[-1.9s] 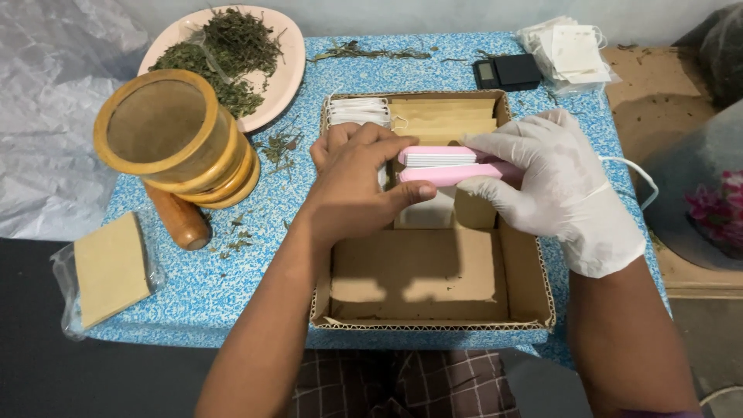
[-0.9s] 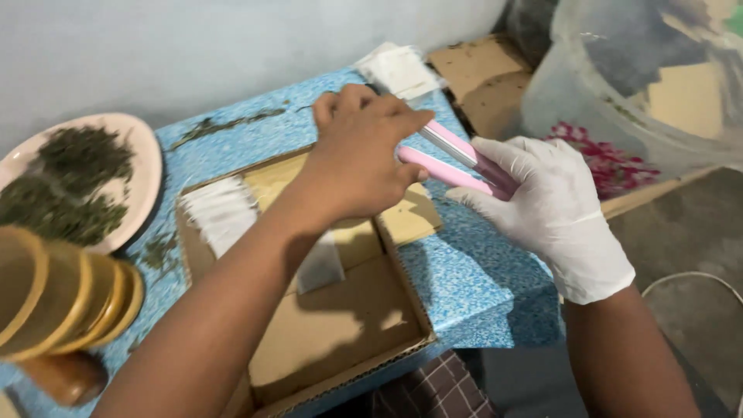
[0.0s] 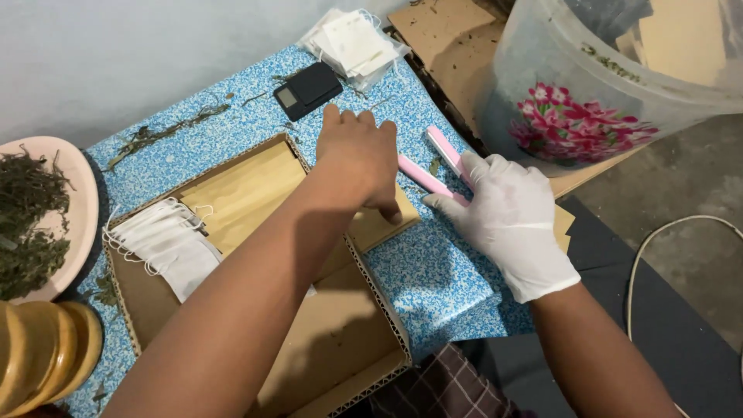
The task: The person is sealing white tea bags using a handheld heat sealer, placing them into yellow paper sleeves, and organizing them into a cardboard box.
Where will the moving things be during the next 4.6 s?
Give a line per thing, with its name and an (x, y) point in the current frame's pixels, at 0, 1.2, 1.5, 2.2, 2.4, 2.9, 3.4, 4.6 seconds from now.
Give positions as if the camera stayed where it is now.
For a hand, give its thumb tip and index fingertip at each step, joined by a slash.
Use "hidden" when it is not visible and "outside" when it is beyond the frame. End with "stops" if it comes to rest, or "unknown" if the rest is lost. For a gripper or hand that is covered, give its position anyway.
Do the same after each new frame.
pink handheld heat sealer: (455, 186) (444, 188) (455, 208) stops
yellow paper sleeve: (381, 221) (375, 150) (333, 129) (176, 242) (194, 241) (182, 236) (202, 235) (175, 257)
left hand: (402, 219)/(384, 139) (362, 126)/(358, 121) (299, 121)/(283, 77) (124, 260)/(72, 246) (241, 271)/(111, 188) (241, 268)/(121, 196) (175, 256)/(163, 228) (111, 262)/(89, 234)
right hand: (434, 198)/(467, 166) (399, 194)/(436, 120) (376, 185)/(432, 76) (200, 206)/(162, 165) (198, 212)/(155, 169) (196, 229)/(166, 158) (202, 208)/(185, 150) (199, 234)/(163, 178)

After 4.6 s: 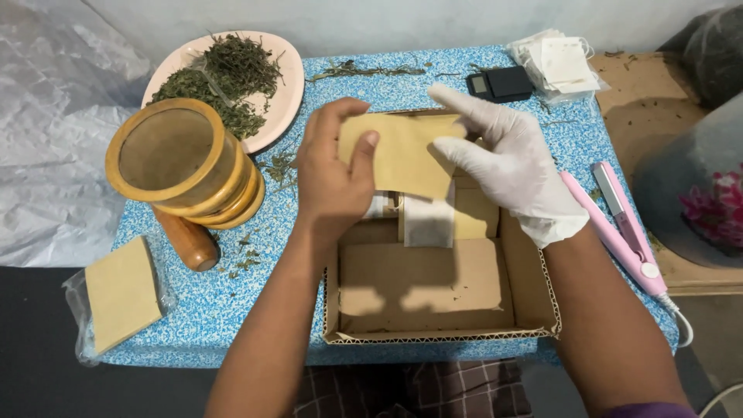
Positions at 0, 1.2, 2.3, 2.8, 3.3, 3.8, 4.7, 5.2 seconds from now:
yellow paper sleeve: (401, 154) (407, 155) (411, 159) (412, 157) (415, 164) (416, 172) (411, 163) (414, 170)
left hand: (367, 134)/(364, 108) (430, 190)/(388, 101) (429, 210)/(426, 109) (427, 209)/(415, 109) (430, 209)/(415, 107) (420, 218)/(425, 120) (417, 207)/(424, 106) (422, 214)/(432, 122)
right hand: (436, 144)/(432, 91) (424, 166)/(421, 101) (430, 162)/(425, 102) (421, 160)/(422, 101) (429, 157)/(425, 99) (432, 160)/(420, 98) (431, 162)/(422, 97) (421, 157)/(425, 100)

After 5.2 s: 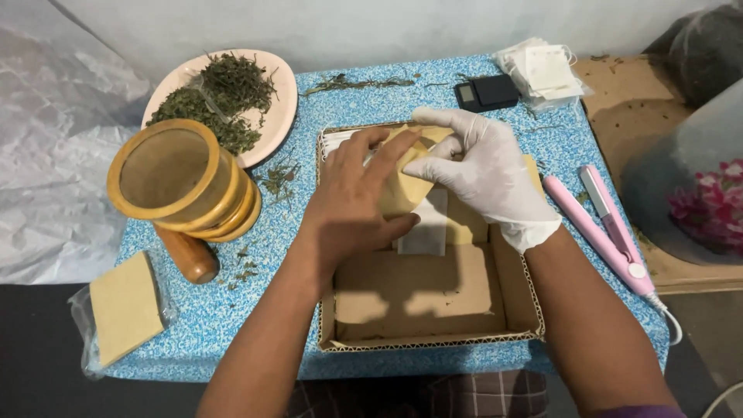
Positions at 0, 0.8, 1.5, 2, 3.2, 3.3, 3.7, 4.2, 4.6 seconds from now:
yellow paper sleeve: (402, 181) (395, 182) (392, 180) (393, 176) (394, 161) (393, 161) (396, 164) (392, 157) (388, 155)
left hand: (411, 223)/(416, 135) (409, 214)/(405, 138) (404, 216)/(399, 132) (410, 215)/(382, 115) (410, 207)/(377, 115) (413, 206)/(377, 116) (413, 208)/(381, 120) (408, 203)/(371, 121) (401, 203)/(365, 120)
right hand: (408, 168)/(410, 114) (409, 174)/(414, 102) (406, 184)/(406, 101) (405, 192)/(396, 116) (407, 182)/(415, 97) (409, 183)/(409, 103) (402, 189)/(403, 105) (405, 189)/(397, 106) (410, 181)/(390, 106)

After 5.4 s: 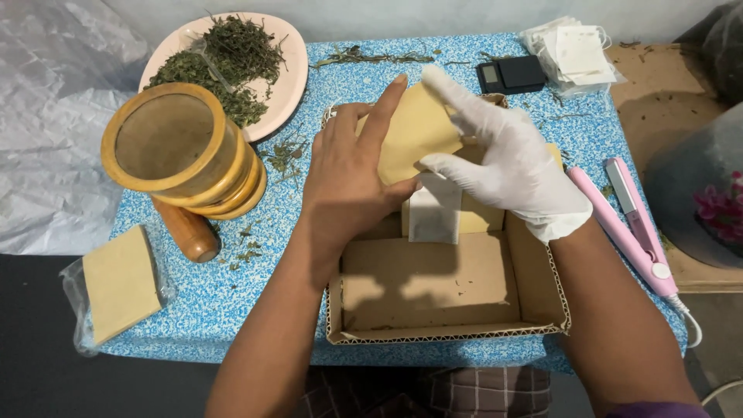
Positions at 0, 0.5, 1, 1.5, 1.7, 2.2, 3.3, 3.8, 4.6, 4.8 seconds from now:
yellow paper sleeve: (409, 137) (411, 144) (414, 144) (413, 143) (414, 146) (414, 140) (409, 148) (409, 149) (414, 153) (417, 155)
left hand: (424, 180)/(401, 82) (421, 197)/(399, 96) (419, 195)/(403, 102) (422, 189)/(401, 99) (427, 192)/(406, 101) (420, 205)/(398, 99) (428, 201)/(395, 99) (425, 189)/(402, 105) (428, 194)/(412, 107) (429, 199)/(410, 107)
right hand: (423, 164)/(429, 73) (430, 154)/(429, 87) (427, 165)/(433, 67) (428, 165)/(438, 67) (429, 163)/(437, 68) (433, 148)/(431, 71) (429, 155)/(415, 86) (444, 124)/(462, 45) (450, 135)/(443, 71) (454, 145)/(439, 70)

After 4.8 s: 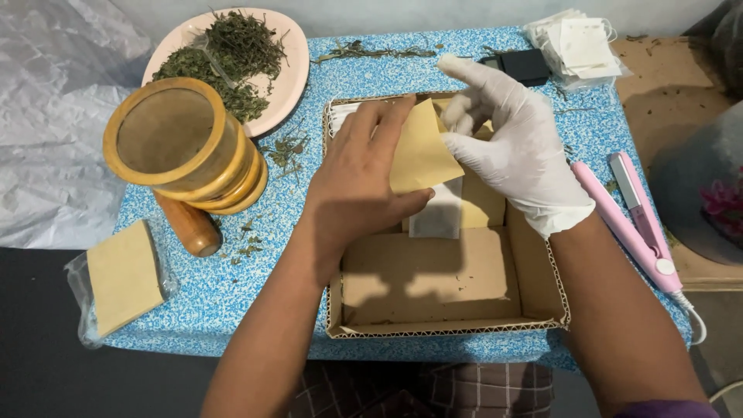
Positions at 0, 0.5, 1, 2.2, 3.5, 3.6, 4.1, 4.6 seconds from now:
yellow paper sleeve: (418, 149) (414, 153) (417, 155) (410, 154) (404, 157) (406, 156) (406, 158) (411, 168)
left hand: (430, 193)/(411, 100) (427, 199)/(415, 104) (425, 200)/(420, 108) (434, 195)/(414, 109) (432, 198)/(398, 110) (431, 199)/(400, 108) (429, 200)/(405, 114) (428, 210)/(422, 133)
right hand: (455, 139)/(440, 63) (442, 143)/(445, 43) (446, 138)/(470, 18) (438, 142)/(440, 49) (428, 169)/(415, 84) (428, 169)/(416, 84) (430, 149)/(423, 70) (429, 153)/(428, 61)

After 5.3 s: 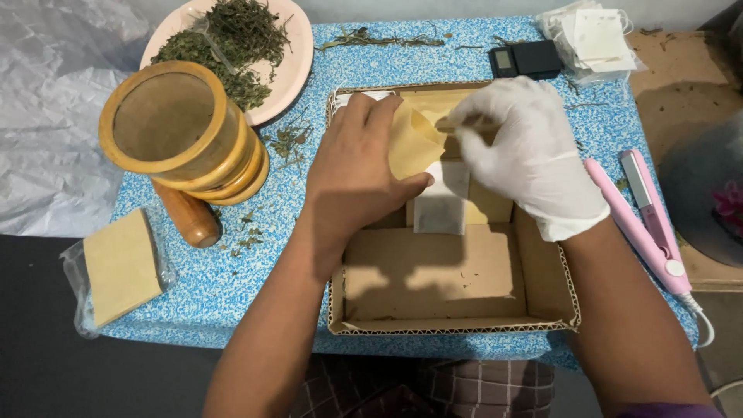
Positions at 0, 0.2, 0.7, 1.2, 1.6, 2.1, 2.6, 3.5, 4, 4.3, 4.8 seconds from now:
white tea bag: (441, 199) (441, 199) (442, 196) (463, 121) (467, 100) (455, 92) (454, 98) (445, 111) (434, 121) (433, 120) (435, 126)
left hand: (429, 181)/(398, 100) (431, 180)/(394, 96) (423, 189)/(396, 103) (434, 183)/(393, 97) (430, 189)/(397, 105) (436, 186)/(395, 99) (444, 200)/(405, 109) (440, 193)/(402, 96) stops
right hand: (463, 129)/(447, 130) (444, 175)/(457, 160) (458, 181)/(463, 171) (470, 118)/(473, 110) (466, 101)/(481, 51) (457, 101)/(473, 61) (439, 118)/(465, 69) (446, 115)/(451, 99) (448, 113)/(447, 104) (433, 123)/(434, 101) (453, 118)/(449, 77)

